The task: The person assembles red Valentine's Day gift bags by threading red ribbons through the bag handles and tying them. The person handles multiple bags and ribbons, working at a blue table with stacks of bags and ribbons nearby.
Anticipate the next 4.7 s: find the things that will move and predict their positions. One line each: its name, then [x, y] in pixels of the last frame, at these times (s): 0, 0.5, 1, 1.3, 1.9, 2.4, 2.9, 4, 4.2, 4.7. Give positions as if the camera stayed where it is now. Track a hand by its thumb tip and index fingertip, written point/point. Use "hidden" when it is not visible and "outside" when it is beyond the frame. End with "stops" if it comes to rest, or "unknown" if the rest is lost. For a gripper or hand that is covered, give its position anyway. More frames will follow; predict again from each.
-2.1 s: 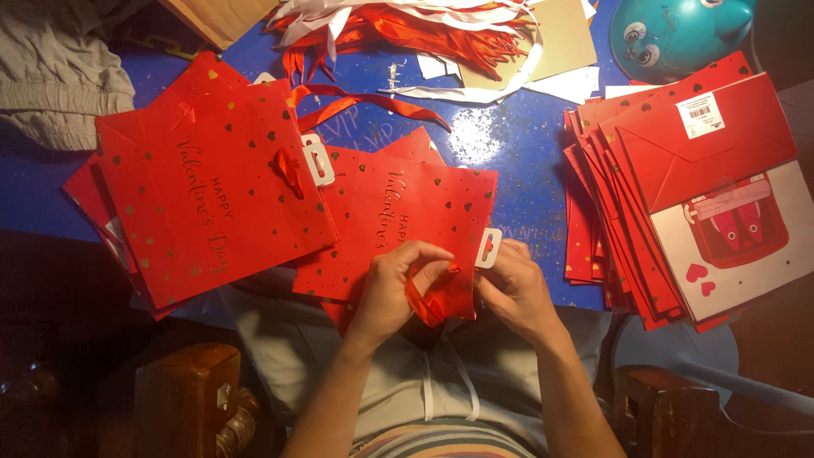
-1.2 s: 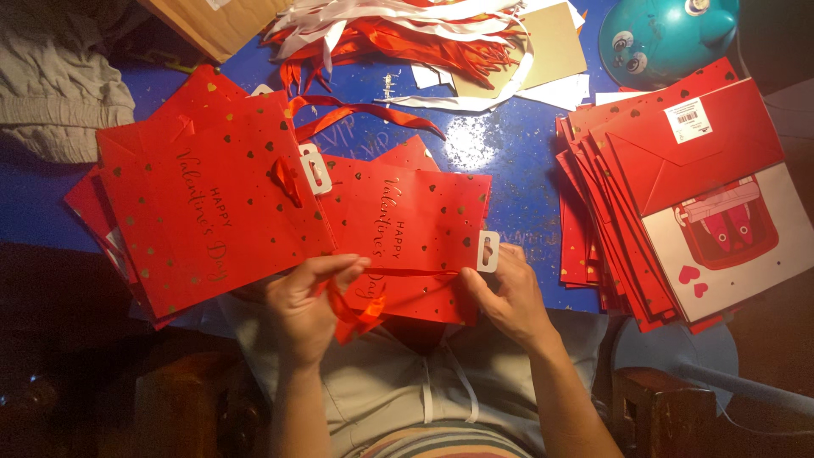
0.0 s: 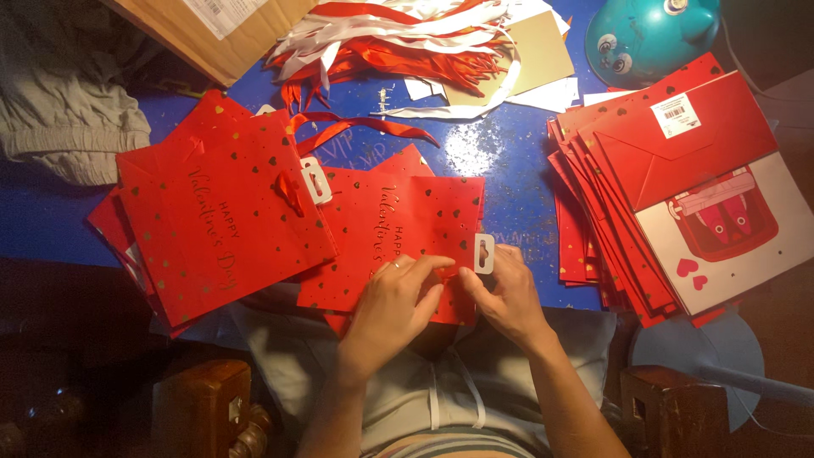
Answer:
red satin ribbon: [443, 272] [449, 343] [362, 298] [332, 327] [437, 267] [441, 266] [440, 259] [451, 242] [456, 237] [456, 236]
left hand: [442, 288]/[448, 263] [423, 387]/[428, 383] [375, 327]/[346, 315] [258, 350]/[285, 344] [450, 240]/[452, 238] [448, 232]/[442, 237] [449, 227]/[441, 234] [451, 236]/[445, 246] [453, 238]/[447, 250] [450, 242]/[453, 238]
right hand: [464, 273]/[465, 258] [466, 271]/[465, 262] [465, 272]/[464, 259] [463, 270]/[462, 257] [469, 269]/[480, 218] [471, 273]/[479, 223] [483, 259]/[464, 222] [473, 238]/[469, 224] [503, 225]/[499, 222] [480, 235]/[475, 223]

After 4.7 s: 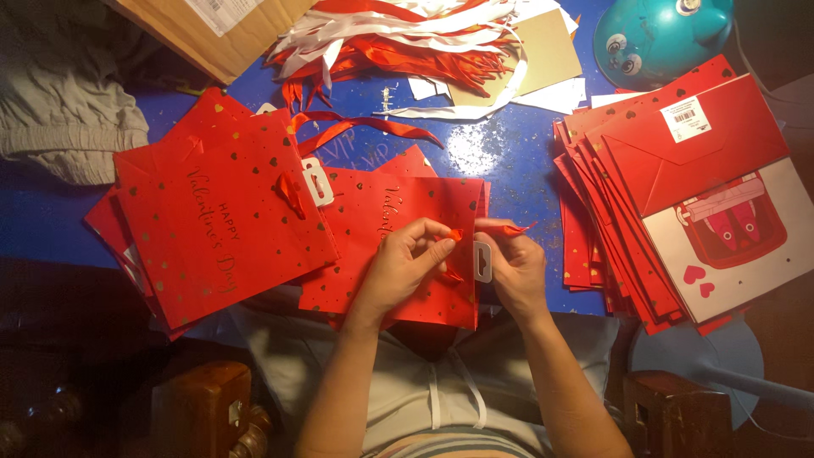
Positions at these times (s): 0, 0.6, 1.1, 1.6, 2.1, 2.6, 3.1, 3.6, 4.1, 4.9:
red satin ribbon: [458, 237] [450, 235] [462, 232] [517, 224] [494, 220] [482, 216] [496, 222] [496, 234] [482, 226] hidden
left hand: [452, 243]/[455, 239] [433, 233]/[438, 226] [458, 247]/[456, 233] [490, 285]/[455, 204] [470, 262]/[461, 221] [466, 260]/[460, 219] [465, 263]/[459, 224] [465, 262]/[461, 224] [459, 255]/[456, 224] [457, 249]/[464, 229]
right hand: [483, 235]/[477, 223] [529, 223]/[511, 224] [533, 223]/[515, 226] [521, 232]/[505, 234] [501, 231]/[497, 225] [468, 234]/[473, 223] [497, 235]/[501, 220] [521, 244]/[495, 246] [465, 241]/[479, 215] [477, 265]/[479, 264]

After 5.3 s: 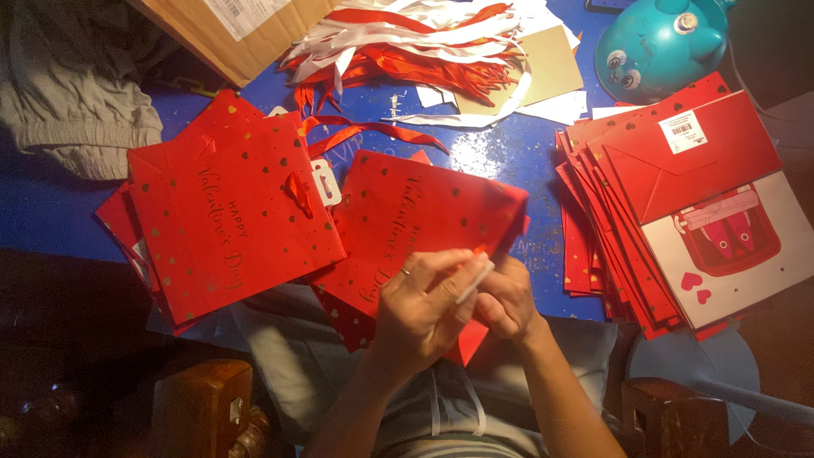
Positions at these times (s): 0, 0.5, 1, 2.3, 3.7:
red Valentine's Day gift bag: [422, 242] [440, 278] [470, 306] [426, 244] [401, 242]
red satin ribbon: hidden hidden hidden [468, 122] [549, 285]
left hand: [474, 289]/[481, 260] [491, 333]/[499, 307] [469, 432]/[466, 412] [482, 277]/[475, 230] [494, 292]/[462, 244]
right hand: [478, 298]/[458, 274] [494, 312]/[541, 281] [563, 301]/[574, 274] [522, 182]/[521, 167] [681, 412]/[664, 420]

